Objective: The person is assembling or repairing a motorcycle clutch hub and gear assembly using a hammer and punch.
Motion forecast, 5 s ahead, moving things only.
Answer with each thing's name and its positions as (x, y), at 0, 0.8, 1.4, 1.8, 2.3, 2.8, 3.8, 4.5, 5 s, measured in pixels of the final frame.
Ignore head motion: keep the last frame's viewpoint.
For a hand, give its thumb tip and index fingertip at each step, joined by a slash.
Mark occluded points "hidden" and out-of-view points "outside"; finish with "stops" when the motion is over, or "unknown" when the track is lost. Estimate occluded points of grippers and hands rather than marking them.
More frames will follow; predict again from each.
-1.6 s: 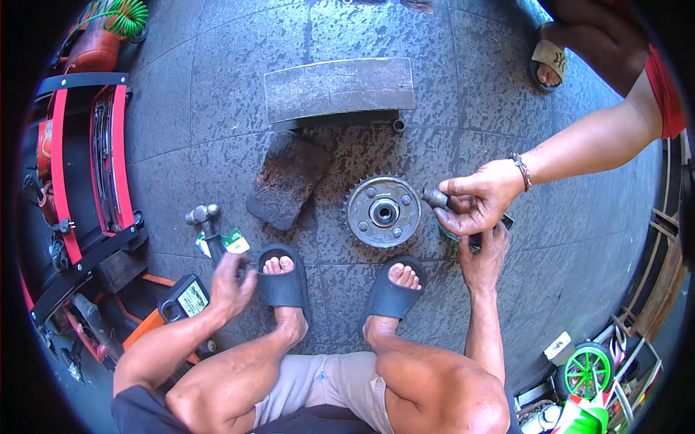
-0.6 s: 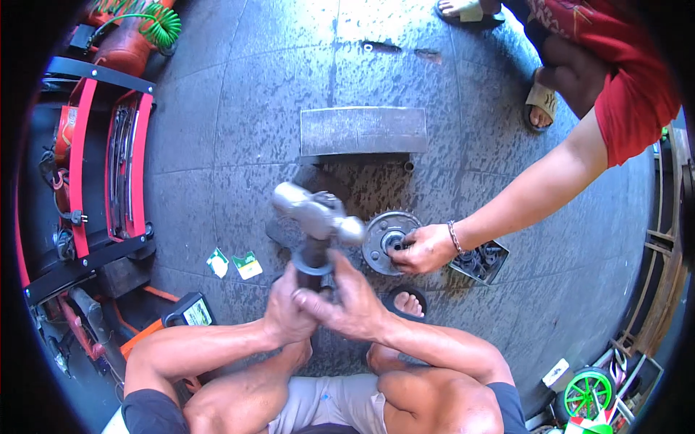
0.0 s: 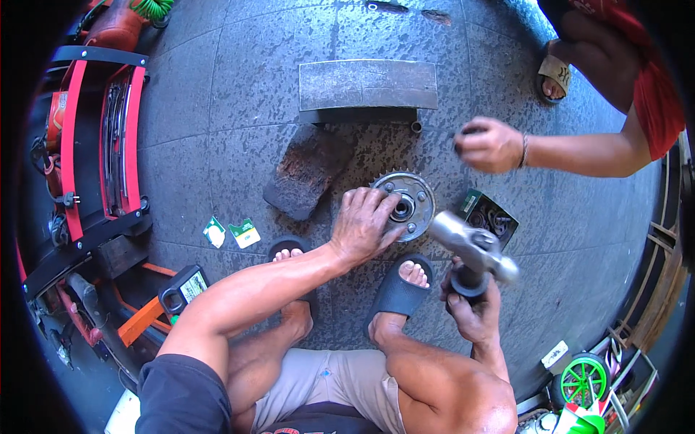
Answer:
ball-peen hammer: (472, 258) (433, 241) (423, 237) (413, 221) (428, 236) (418, 221) (416, 221) (423, 220) (435, 230)
left hand: (398, 230)/(397, 196) (393, 224)/(399, 198) (375, 200)/(369, 178) (378, 200)/(366, 191) stops
right hand: (444, 297)/(457, 265) (423, 266)/(434, 254) (414, 270)/(428, 253) (410, 254)/(425, 238) (424, 263)/(434, 252) (412, 255)/(427, 242) (415, 254)/(429, 245) (419, 249)/(435, 242) (426, 255)/(438, 244)

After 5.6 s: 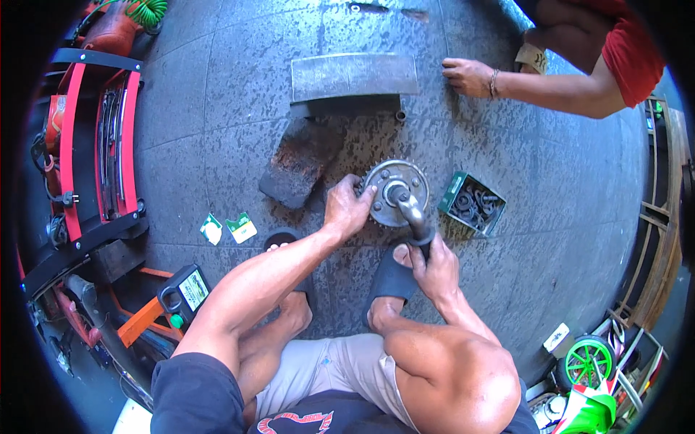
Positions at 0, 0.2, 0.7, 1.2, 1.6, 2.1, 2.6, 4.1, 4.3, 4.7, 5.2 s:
ball-peen hammer: (414, 217) (414, 213) (419, 206) (451, 268) (454, 261) (454, 261) (454, 261) (405, 211) (414, 215) (454, 274) (457, 272)
small metal bushing: (401, 116) (401, 116) (401, 116) (401, 116) (401, 116) (401, 116) (401, 116) (401, 116) (401, 116) (399, 117) (400, 187)
left hand: (370, 188)/(357, 183) (369, 186)/(355, 182) (370, 189)/(355, 179) (392, 210)/(395, 197) (390, 208)/(391, 197) (385, 209)/(389, 191) (381, 193)/(365, 160) (378, 214)/(386, 156) (380, 214)/(384, 156) (396, 133)/(393, 112) (392, 195)/(399, 178)
right hand: (409, 244)/(422, 232) (408, 243)/(421, 230) (410, 238)/(425, 229) (444, 287)/(461, 278) (415, 212)/(427, 199) (413, 208)/(419, 202) (395, 207)/(418, 198) (400, 233)/(409, 217) (411, 236)/(418, 221) (446, 283)/(458, 275) (446, 282)/(460, 278)

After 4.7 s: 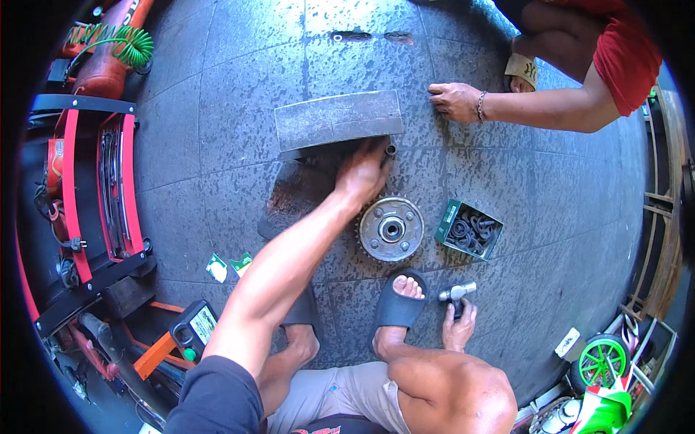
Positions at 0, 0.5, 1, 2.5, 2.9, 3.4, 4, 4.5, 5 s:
small metal bushing: (391, 151) (395, 225) (390, 228) (387, 230) (391, 229) (393, 229) (394, 231) (441, 54) (441, 54)
left hand: (390, 165)/(385, 144) (388, 231)/(394, 214) (387, 236)/(389, 227) (362, 224)/(345, 201) (362, 231)/(345, 208) (371, 228)/(354, 205) (374, 229)/(356, 207) (384, 248)/(390, 222) (382, 244)/(386, 218)

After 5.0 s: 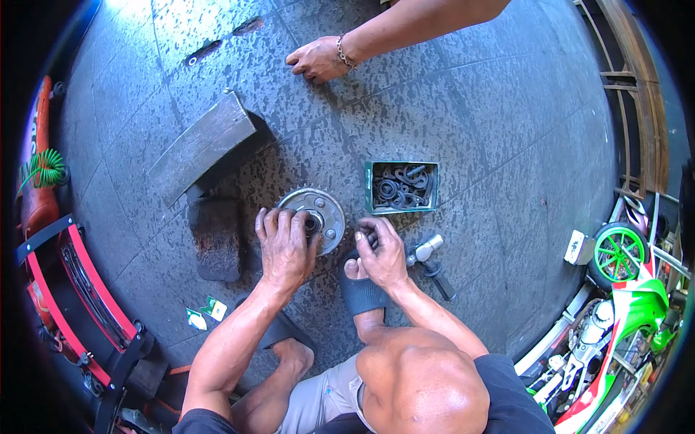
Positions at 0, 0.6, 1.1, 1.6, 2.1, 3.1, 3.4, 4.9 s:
toothed sprocket hub: (311, 221) (308, 224) (308, 225) (306, 226) (308, 225) (302, 225) (276, 207) (278, 205)
left hand: (314, 239)/(304, 212) (306, 243)/(302, 216) (294, 223)/(277, 195) (286, 215)/(271, 199) (300, 243)/(294, 216) (306, 242)/(300, 230) (285, 219)/(273, 212) (283, 220)/(274, 204)
right hand: (360, 236)/(362, 223) (344, 247)/(345, 235) (396, 200)/(401, 183) (387, 209)/(389, 198) (372, 255)/(371, 247) (412, 220)/(421, 207) (415, 213)/(420, 202) (380, 193)/(418, 168)

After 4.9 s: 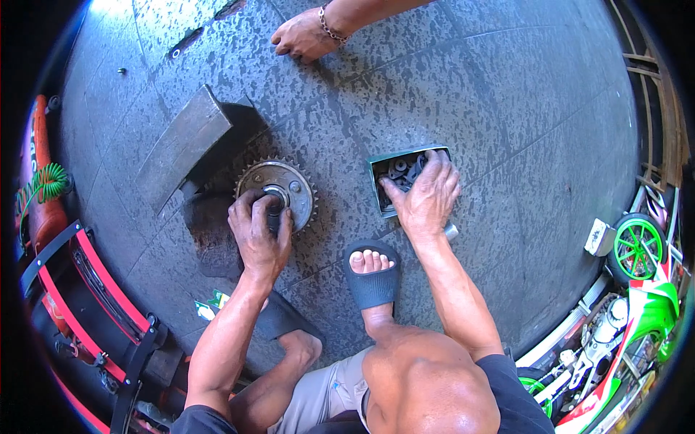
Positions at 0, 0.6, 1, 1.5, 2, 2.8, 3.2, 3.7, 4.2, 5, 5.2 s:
toothed sprocket hub: (275, 197) (275, 199) (276, 198) (277, 200) (273, 205) (286, 190) (289, 197) (297, 205) (301, 206) (308, 216) (307, 216)
cylindrical steel spacer sleeve: hidden hidden hidden hidden (309, 54) (320, 84) (315, 199) (296, 209) (300, 211) (313, 222) (310, 222)
bunch of dark metal parts: (432, 168) (438, 176) (417, 196) hidden hidden hidden hidden hidden hidden hidden hidden
left hand: (282, 213)/(271, 197) (281, 216)/(263, 193) (281, 218)/(265, 194) (301, 230)/(279, 205) (311, 238)/(279, 218) (308, 220)/(275, 189) (255, 206)/(282, 184) (258, 217)/(291, 190) (259, 218)/(290, 192) (254, 213)/(295, 192) (248, 211)/(293, 192)
right hand: (388, 180)/(431, 151) (433, 182)/(441, 169) (421, 205)/(426, 189) (364, 157)/(365, 127) (312, 46)/(323, 40) (314, 92)/(315, 70) (327, 213)/(327, 181) (309, 217)/(306, 196) (306, 219)/(304, 201) (308, 228)/(330, 164) (306, 228)/(328, 163)

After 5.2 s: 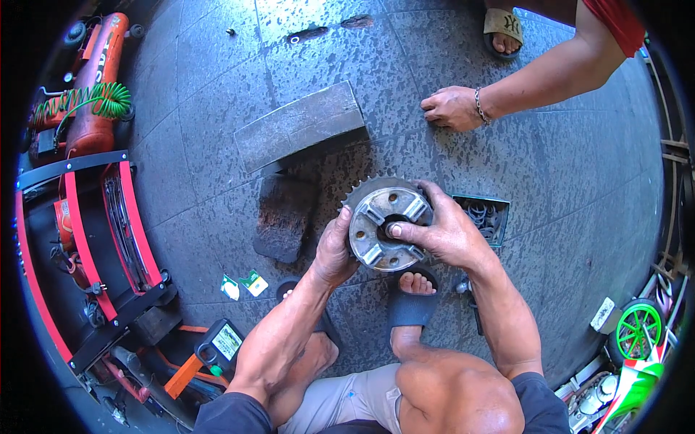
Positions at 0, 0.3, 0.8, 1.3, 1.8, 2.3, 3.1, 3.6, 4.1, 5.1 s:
ball-peen hammer: (469, 293) (469, 293) (469, 293) (469, 293) (469, 293) (469, 293) (469, 293) (469, 293) (472, 294) (367, 297)
toothed sprocket hub: (389, 225) (391, 226) (425, 215) (448, 245) (434, 262) (395, 232) (401, 226) (376, 219) (378, 212) (397, 231)
left hand: (341, 203)/(379, 201) (344, 203)/(382, 203) (429, 254)/(407, 209) (463, 315)/(411, 227) (407, 251)/(404, 214) (369, 221)/(368, 208) (372, 211)/(392, 209) (343, 218)/(363, 193) (346, 214)/(368, 188) (369, 221)/(377, 198)
right hand: (392, 233)/(417, 186) (396, 233)/(419, 184) (423, 221)/(417, 197) (448, 212)/(428, 199) (435, 222)/(416, 213) (424, 227)/(409, 220) (436, 220)/(410, 212) (483, 270)/(490, 263) (474, 295)/(484, 288) (443, 258)/(448, 239)

